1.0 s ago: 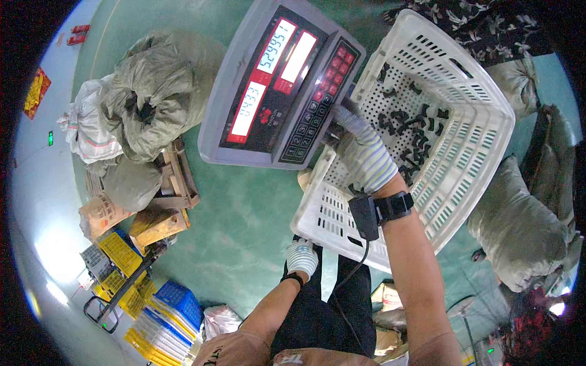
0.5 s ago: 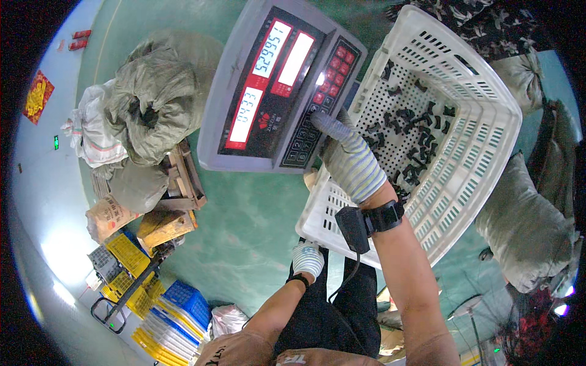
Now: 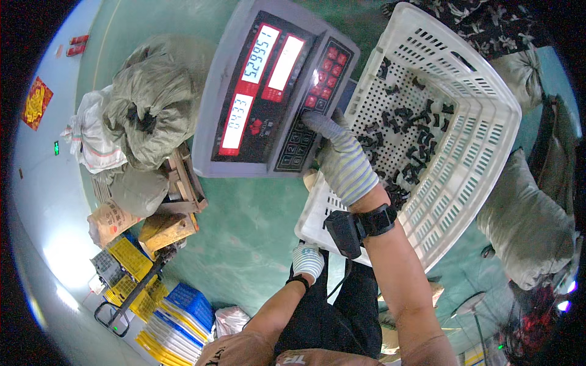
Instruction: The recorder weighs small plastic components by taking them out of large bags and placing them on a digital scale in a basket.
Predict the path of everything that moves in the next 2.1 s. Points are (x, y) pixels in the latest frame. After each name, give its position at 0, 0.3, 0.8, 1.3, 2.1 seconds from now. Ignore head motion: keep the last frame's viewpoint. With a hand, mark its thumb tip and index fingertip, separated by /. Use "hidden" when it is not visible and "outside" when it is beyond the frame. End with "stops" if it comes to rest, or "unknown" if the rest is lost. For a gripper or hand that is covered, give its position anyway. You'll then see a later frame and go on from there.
right hand: (311, 116)/(309, 97) (322, 120)/(315, 99) (318, 120)/(315, 100) (331, 96)/(324, 83) (329, 96)/(322, 85)

